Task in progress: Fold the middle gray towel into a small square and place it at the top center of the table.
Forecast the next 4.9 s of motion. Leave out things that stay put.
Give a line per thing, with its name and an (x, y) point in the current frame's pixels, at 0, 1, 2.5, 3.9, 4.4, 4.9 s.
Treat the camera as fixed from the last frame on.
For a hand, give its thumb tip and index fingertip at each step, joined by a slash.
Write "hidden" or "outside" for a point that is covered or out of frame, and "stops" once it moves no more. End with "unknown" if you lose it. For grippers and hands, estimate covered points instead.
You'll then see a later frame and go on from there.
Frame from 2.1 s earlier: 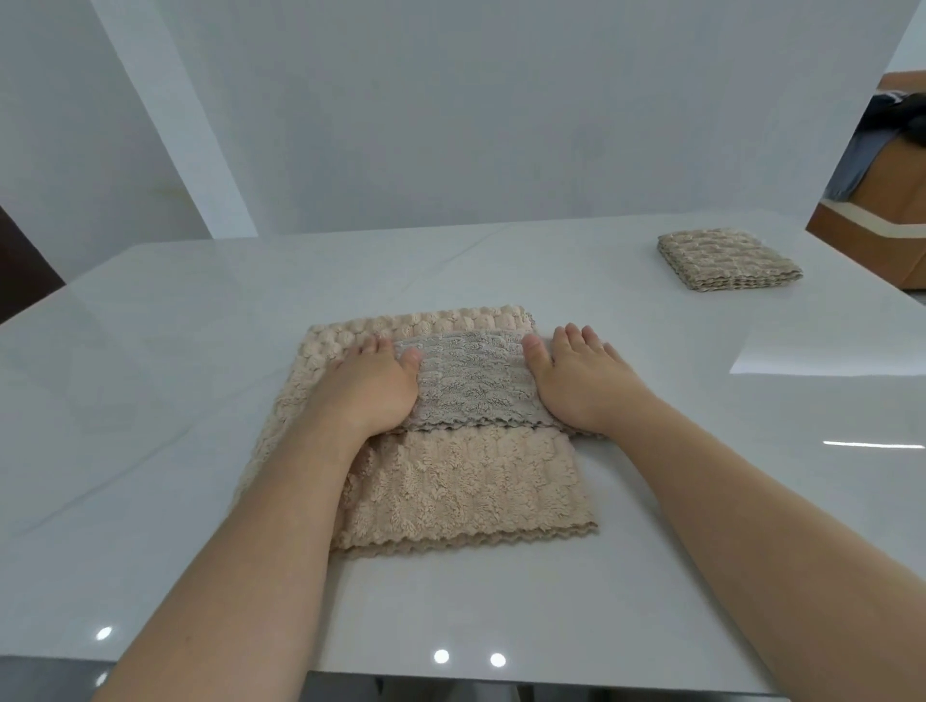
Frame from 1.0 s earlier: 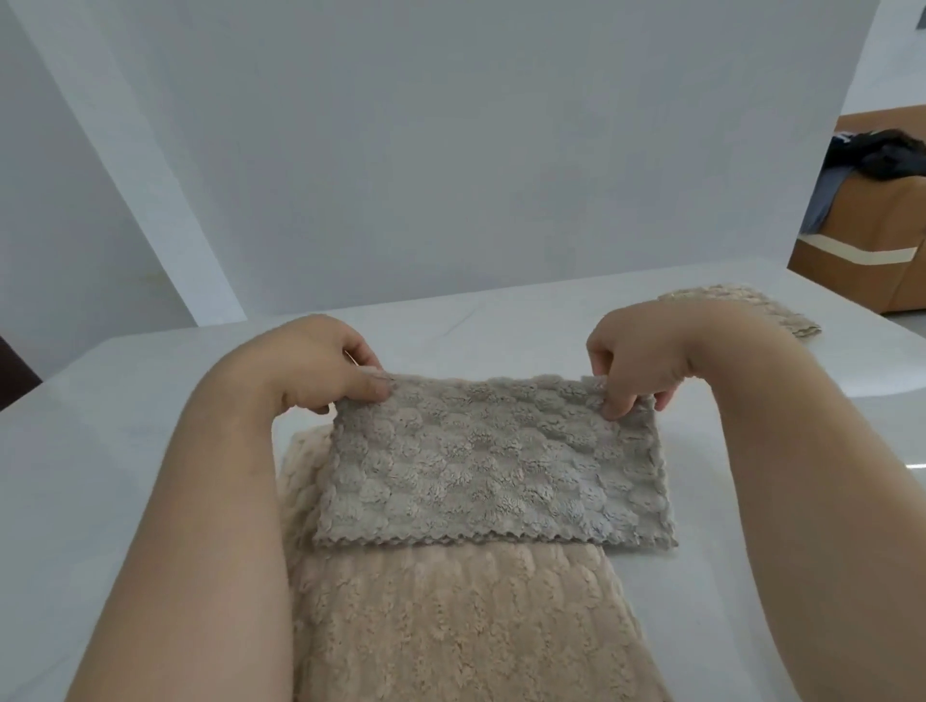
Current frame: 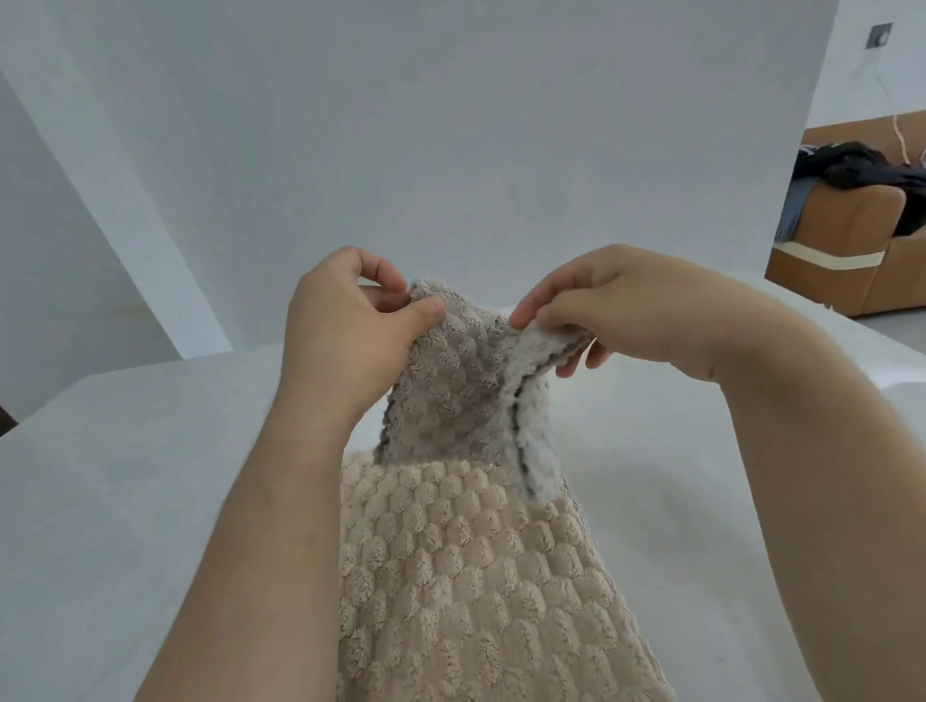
gray textured towel: (470, 384) (483, 388) (458, 352) (486, 346) (460, 335) (448, 318)
left hand: (441, 295)/(400, 284) (476, 282)/(457, 270) (405, 225)/(405, 283) (430, 278)/(446, 275) (407, 272)/(389, 263) (400, 270)/(357, 265)
right hand: (554, 312)/(519, 334) (490, 306)/(507, 314) (507, 322)/(518, 353) (517, 279)/(548, 273) (504, 269)/(504, 306) (489, 338)/(494, 273)

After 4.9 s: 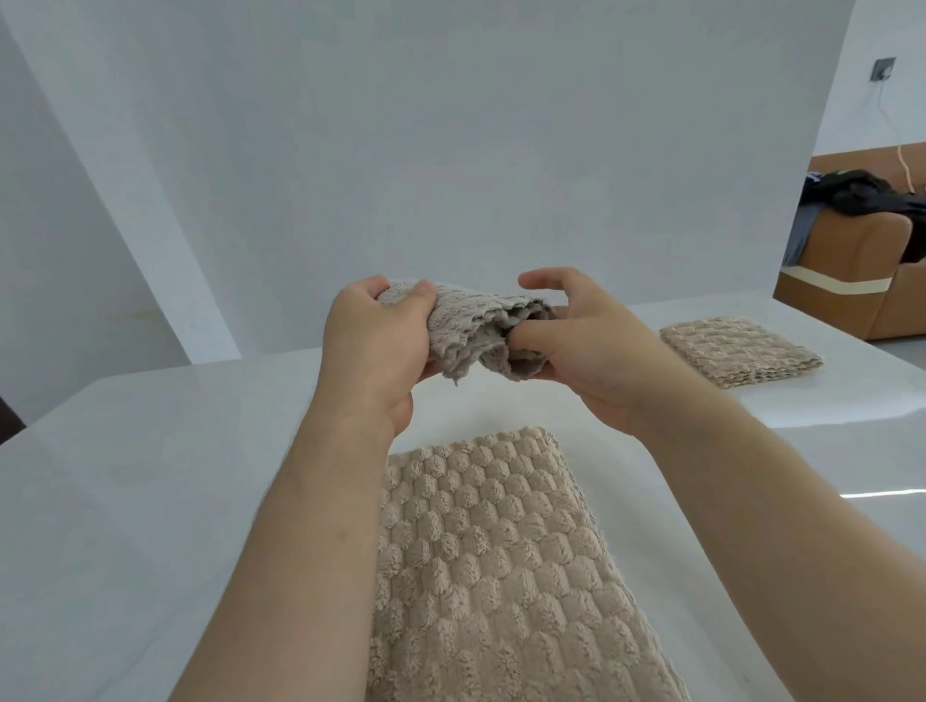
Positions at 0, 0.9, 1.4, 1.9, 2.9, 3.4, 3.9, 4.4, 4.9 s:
gray textured towel: (472, 327) (492, 346) (489, 332) (489, 346) (473, 363) (504, 375) (513, 379) (447, 363) (426, 378)
left hand: (427, 278)/(383, 273) (475, 310)/(427, 286) (463, 315)/(405, 280) (455, 335)/(413, 311) (446, 333)/(407, 291) (485, 341)/(448, 287) (478, 379)/(477, 335) (421, 371)/(428, 334) (399, 384)/(405, 351)
right hand: (512, 347)/(517, 284) (551, 351)/(540, 293) (577, 345)/(562, 313) (571, 347)/(558, 349) (540, 424)/(492, 363) (518, 347)/(508, 365) (544, 345)/(519, 332) (479, 349)/(472, 334) (463, 374)/(451, 366)

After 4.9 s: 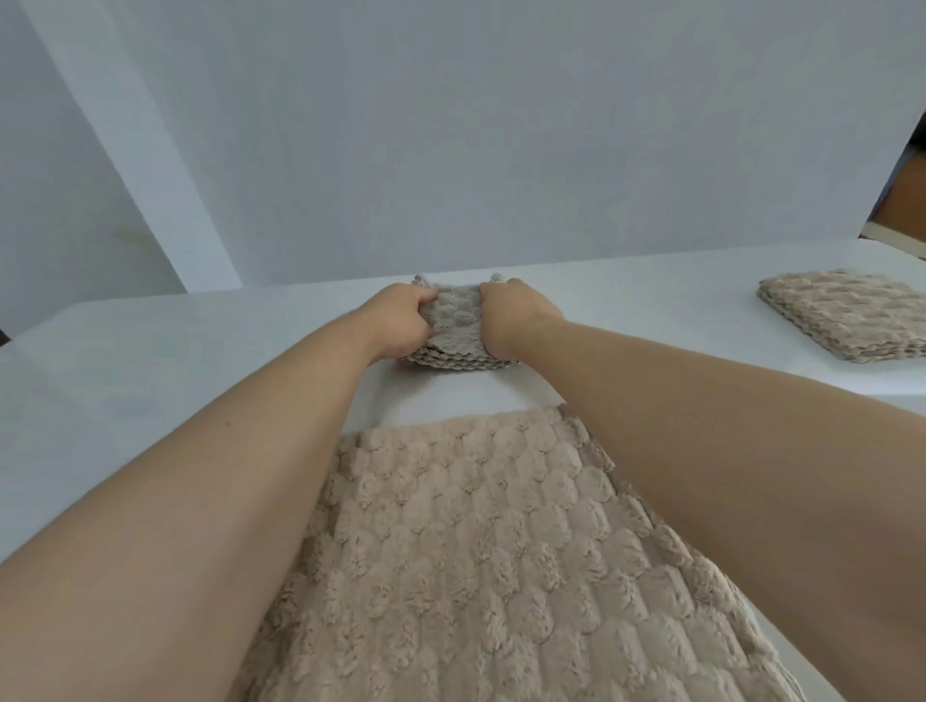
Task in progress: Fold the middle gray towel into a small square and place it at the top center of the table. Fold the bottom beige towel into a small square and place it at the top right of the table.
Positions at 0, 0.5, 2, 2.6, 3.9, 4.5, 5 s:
gray textured towel: (456, 326) (461, 333) (496, 387) stops
beige textured towel: (477, 557) (477, 557) (477, 557) (484, 539) (476, 564) (489, 567) (489, 556)
left hand: (423, 332)/(431, 290) (431, 327)/(447, 305) (405, 516)/(367, 484) (295, 553)/(303, 511) (298, 493)/(274, 630) (398, 602)/(369, 610) (421, 622)/(418, 647)
right hand: (502, 323)/(487, 312) (505, 336)/(486, 308) (655, 460)/(646, 420) (644, 490)/(642, 477) (636, 572)/(613, 454) (676, 532)/(637, 542) (651, 597)/(666, 600)

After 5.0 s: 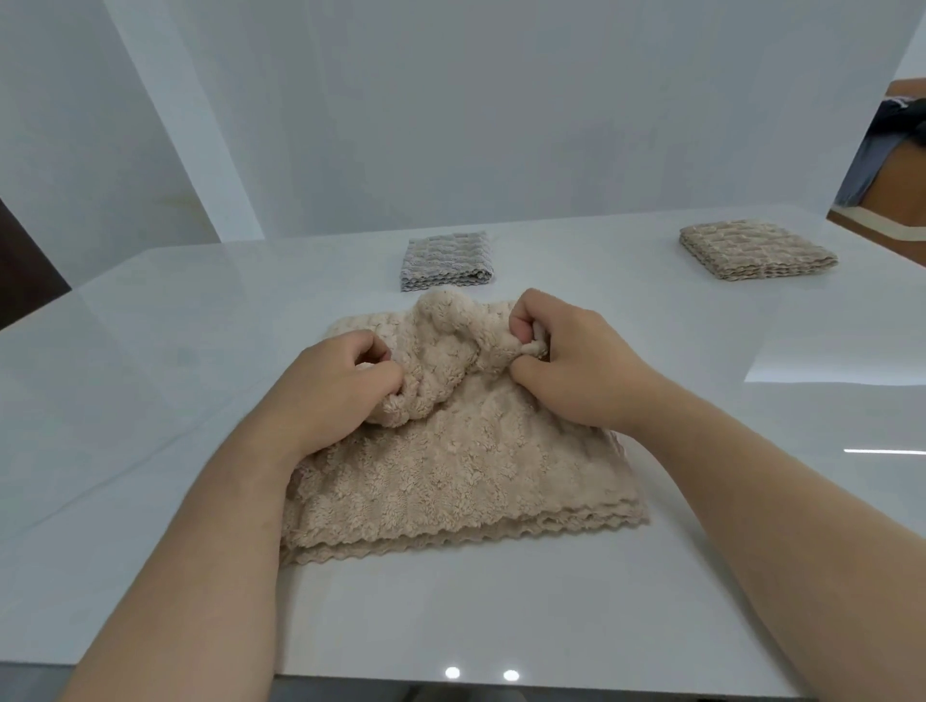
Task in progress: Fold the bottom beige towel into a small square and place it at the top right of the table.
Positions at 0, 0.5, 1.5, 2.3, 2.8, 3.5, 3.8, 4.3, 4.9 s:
beige textured towel: (454, 398) (455, 356) (483, 322) (491, 322) (501, 335) (514, 341) (506, 338) (488, 348) (490, 349)
left hand: (399, 372)/(397, 382) (413, 334)/(379, 367) (395, 346)/(391, 320) (403, 357)/(399, 321) (459, 336)/(443, 290) (461, 318)/(446, 308) (438, 303)/(428, 258) (405, 325)/(406, 311) (394, 296)/(402, 296)
right hand: (525, 359)/(524, 346) (563, 323)/(542, 299) (595, 316)/(567, 263) (601, 328)/(569, 266) (586, 304)/(564, 300) (598, 318)/(593, 301) (593, 303)/(600, 288) (583, 298)/(571, 307) (612, 246)/(581, 309)

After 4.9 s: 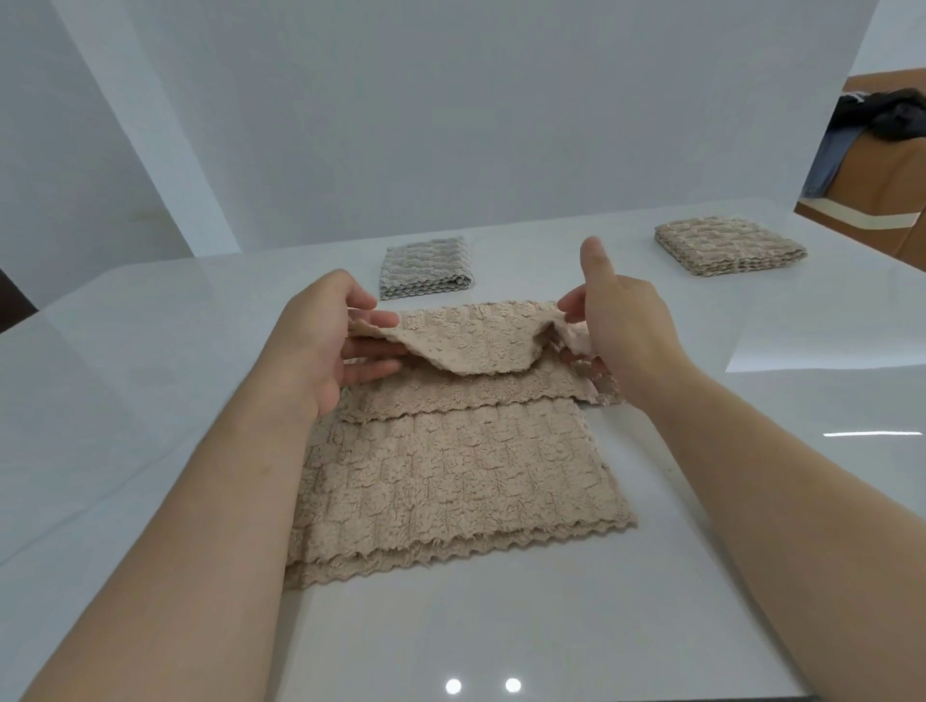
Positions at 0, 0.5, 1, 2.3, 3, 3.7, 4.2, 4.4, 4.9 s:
beige textured towel: (470, 356) (478, 355) (480, 356) (482, 363) (474, 356) (477, 359) (480, 359) (482, 358) (494, 336)
left hand: (370, 307)/(378, 307) (367, 345)/(386, 320) (364, 361)/(396, 344) (474, 311)/(469, 279) (417, 351)/(376, 332) (365, 346)/(354, 330) (367, 334)/(359, 308) (366, 315)/(351, 307) (349, 263)/(338, 269)
right hand: (587, 248)/(560, 312) (611, 322)/(572, 314) (617, 342)/(591, 335) (494, 314)/(484, 287) (532, 320)/(553, 308) (583, 330)/(582, 313) (582, 336)/(574, 293) (595, 320)/(572, 312) (578, 287)/(585, 297)

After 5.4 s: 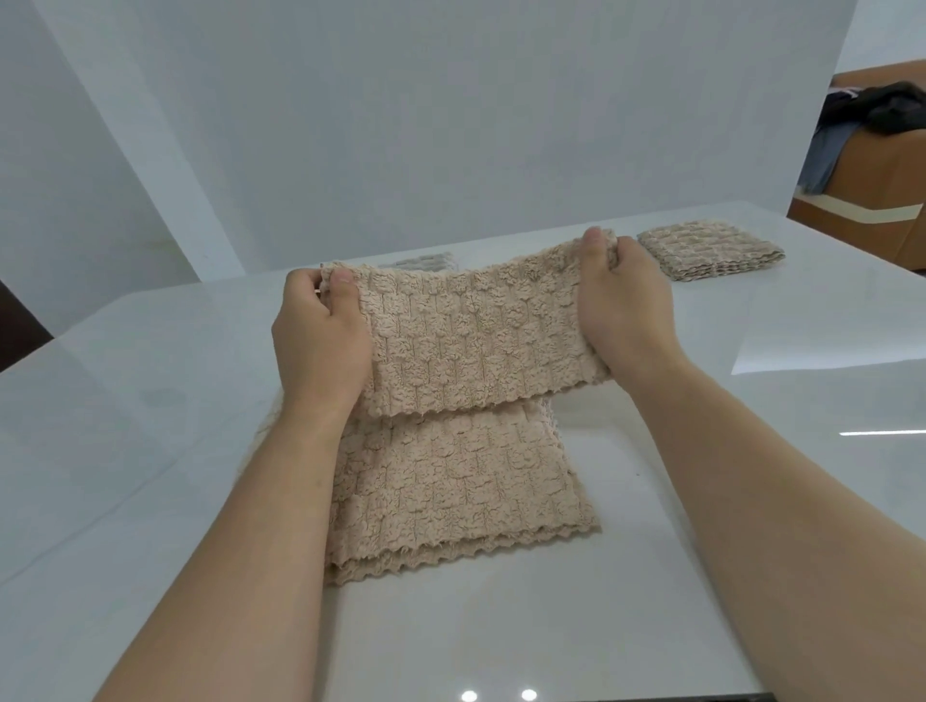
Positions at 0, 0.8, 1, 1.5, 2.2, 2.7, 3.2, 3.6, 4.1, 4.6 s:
beige textured towel: (472, 334) (456, 320) (454, 323) (464, 327) (462, 324) (458, 343) (443, 365) (438, 361) (488, 337) (441, 302)
left hand: (336, 265)/(341, 281) (430, 256)/(417, 266) (424, 254)/(413, 267) (455, 255)/(426, 259) (392, 251)/(396, 251) (402, 257)/(402, 297) (390, 247)/(377, 288) (382, 250)/(373, 301) (437, 299)/(446, 290) (379, 299)/(392, 287)
right hand: (598, 226)/(591, 275) (463, 268)/(446, 265) (467, 280)/(450, 291) (498, 266)/(437, 294) (521, 276)/(511, 279) (481, 282)/(504, 301) (468, 265)/(506, 331) (480, 282)/(527, 325) (525, 265)/(556, 264) (480, 329)/(497, 239)

